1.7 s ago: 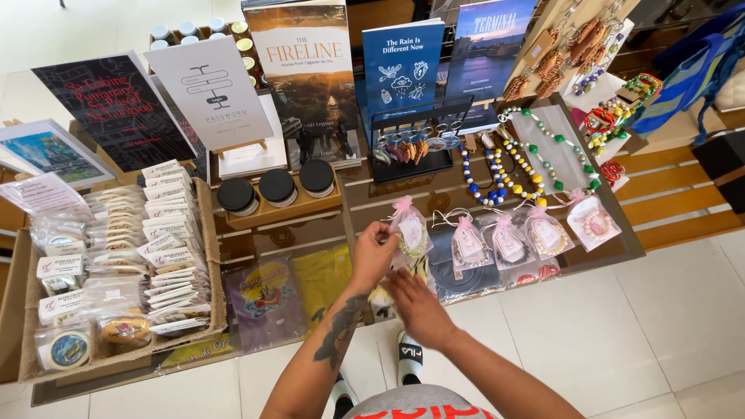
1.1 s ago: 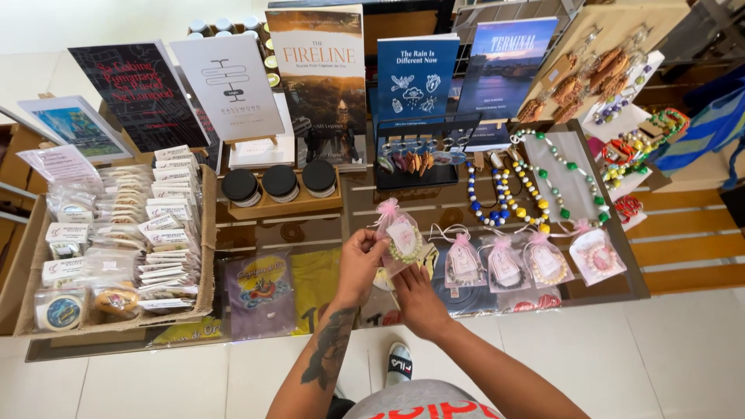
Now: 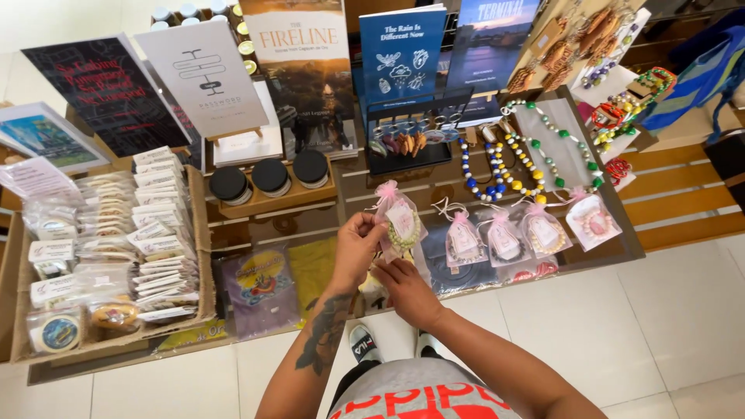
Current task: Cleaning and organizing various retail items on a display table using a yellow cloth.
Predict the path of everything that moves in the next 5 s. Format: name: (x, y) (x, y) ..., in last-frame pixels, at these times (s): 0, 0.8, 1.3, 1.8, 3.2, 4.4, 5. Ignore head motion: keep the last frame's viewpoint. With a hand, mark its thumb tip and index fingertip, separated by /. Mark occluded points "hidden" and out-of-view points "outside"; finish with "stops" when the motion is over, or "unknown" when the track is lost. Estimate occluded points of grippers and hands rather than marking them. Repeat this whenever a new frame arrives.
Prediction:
yellow patterned cloth: (378, 280) (378, 255) (375, 206) (393, 255) (380, 207) (354, 201) (387, 191)
pink pouch with green bead bracelet: (400, 221) (486, 224) (488, 232) stops
left hand: (384, 225)/(381, 225) (458, 221)/(453, 212) (405, 226)/(398, 207) (427, 289)/(419, 264) (402, 229)/(404, 212) (377, 218)/(378, 201) (409, 212)/(412, 195)
right hand: (392, 302)/(375, 269) (390, 290)/(378, 266) (374, 274)/(358, 235) (387, 298)/(378, 262) (379, 255)/(364, 217) (351, 251)/(338, 209) (383, 241)/(381, 228)

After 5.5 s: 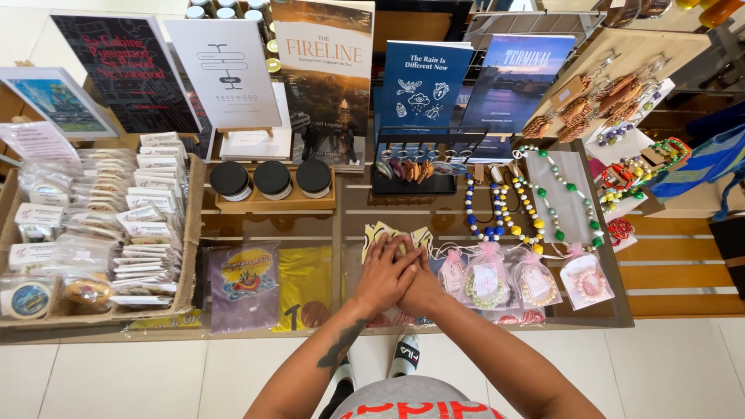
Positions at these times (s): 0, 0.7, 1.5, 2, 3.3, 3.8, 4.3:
yellow patterned cloth: (396, 241) (305, 284) (366, 262) (364, 277) (392, 257) (365, 278) (313, 259)
left hand: (413, 271)/(421, 252) (329, 313)/(329, 287) (388, 290)/(392, 267) (386, 307)/(391, 281) (413, 291)/(419, 268) (385, 313)/(389, 286) (334, 284)/(337, 261)
right hand: (386, 293)/(376, 256) (314, 335)/(294, 294) (357, 323)/(344, 274) (356, 325)/(344, 290) (378, 308)/(369, 271) (360, 310)/(347, 279) (313, 310)/(302, 269)

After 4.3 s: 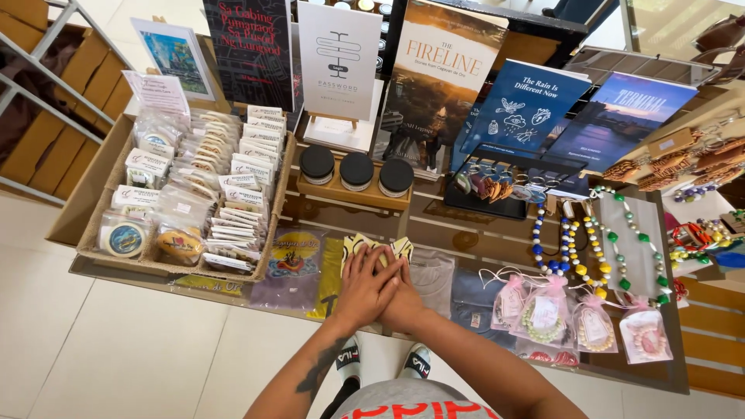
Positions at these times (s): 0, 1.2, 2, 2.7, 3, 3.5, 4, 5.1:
yellow patterned cloth: (376, 251) (371, 278) (427, 240) (489, 226) (488, 221) (487, 226) (466, 245) (427, 261)
black keychain display rack: (495, 186) (495, 186) (495, 186) (495, 181) (494, 180) (491, 185) (482, 200) (443, 239)
left hand: (396, 282)/(402, 260) (392, 314)/(396, 289) (436, 257)/(437, 238) (466, 225)/(468, 201) (465, 228)/(468, 197) (460, 237)/(464, 209) (449, 259)/(457, 229) (412, 295)/(410, 269)
right hand: (364, 301)/(361, 259) (360, 329)/(354, 289) (428, 277)/(420, 251) (499, 255)/(497, 208) (496, 248)/(500, 200) (495, 254)/(494, 208) (471, 270)/(470, 228) (443, 276)/(430, 258)

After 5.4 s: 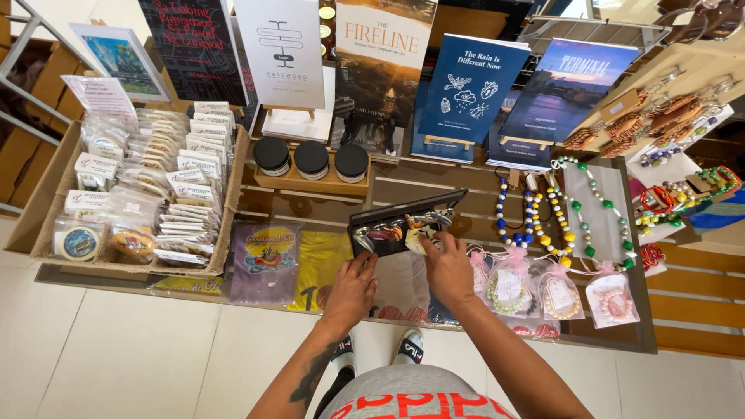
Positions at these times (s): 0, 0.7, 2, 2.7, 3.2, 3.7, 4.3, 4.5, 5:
yellow patterned cloth: (419, 241) (378, 246) (347, 261) (418, 202) (402, 268) (395, 229) (433, 183) (455, 182) (446, 205)
black keychain display rack: (400, 226) (349, 230) (300, 197) stops
left hand: (376, 283)/(375, 257) (330, 280)/(328, 256) (344, 279)/(341, 257) (423, 224)/(419, 199) (412, 310)/(405, 275) (403, 259)/(388, 238) (435, 204)/(427, 187) (454, 204)/(447, 188) (444, 229)/(438, 212)
right hand: (428, 257)/(421, 238) (381, 267)/(376, 243) (350, 311)/(344, 278) (410, 238)/(409, 203) (402, 314)/(390, 281) (393, 270)/(384, 238) (426, 220)/(422, 189) (444, 222)/(442, 189) (442, 245)/(431, 214)

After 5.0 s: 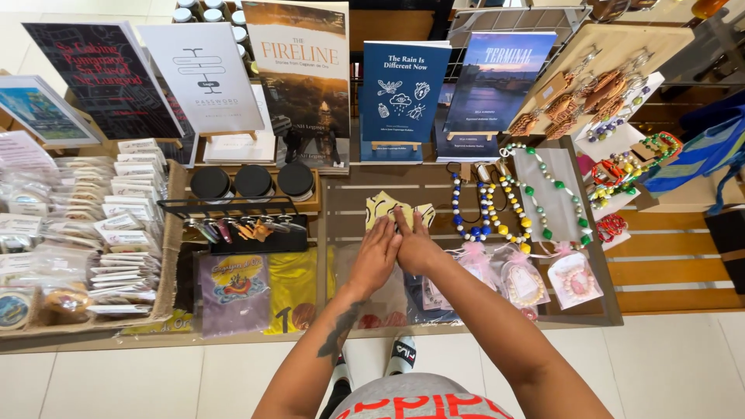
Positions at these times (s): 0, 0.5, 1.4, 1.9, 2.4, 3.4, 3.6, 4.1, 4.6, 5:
yellow patterned cloth: (399, 213) (372, 277) (365, 208) (391, 182) (403, 198) (362, 264) (365, 238) (368, 214) (382, 289) (383, 338)
left hand: (398, 238)/(391, 221) (378, 323)/(367, 293) (370, 239)/(359, 216) (394, 204)/(385, 186) (403, 224)/(396, 205) (370, 313)/(359, 281) (370, 278)/(361, 250) (367, 247)/(361, 223) (376, 292)/(373, 292) (426, 278)/(415, 271)
right hand: (403, 252)/(388, 223) (377, 323)/(364, 292) (362, 245)/(355, 214) (390, 216)/(382, 190) (402, 233)/(393, 203) (365, 311)/(355, 277) (366, 278)/(355, 246) (365, 250)/(357, 220) (385, 334)/(370, 308) (403, 350)/(384, 331)

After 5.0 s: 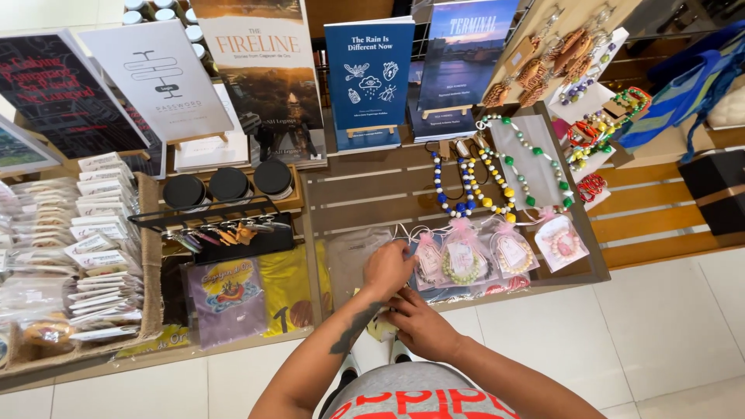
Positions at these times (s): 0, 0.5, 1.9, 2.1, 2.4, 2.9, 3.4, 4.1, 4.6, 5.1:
yellow patterned cloth: (381, 324) (393, 303) (435, 308) (434, 302) (430, 283) (369, 220) (332, 267) (359, 215) (399, 187) (391, 183)
pink pouch with green bead bracelet: (462, 257) (462, 257) (498, 242) (490, 241) (495, 242) (495, 242) (495, 242) (495, 242) (495, 242) hidden
small pink drawstring pouch: (428, 258) (415, 248) (426, 240) stops
left hand: (417, 259)/(406, 254) (398, 248)/(396, 248) (488, 238)/(484, 235) (470, 233)/(467, 229) (419, 245)/(409, 219) (352, 231)/(360, 226) (341, 289)/(334, 266) (349, 223)/(340, 207) (360, 175)/(340, 160) (355, 164)/(329, 151)
right hand: (402, 333)/(381, 316) (421, 319)/(399, 307) (458, 318)/(438, 304) (454, 311)/(435, 296) (461, 296)/(437, 280) (389, 238)/(376, 216) (335, 324)/(330, 285) (369, 229)/(370, 211) (392, 180)/(403, 153) (385, 173)/(395, 146)

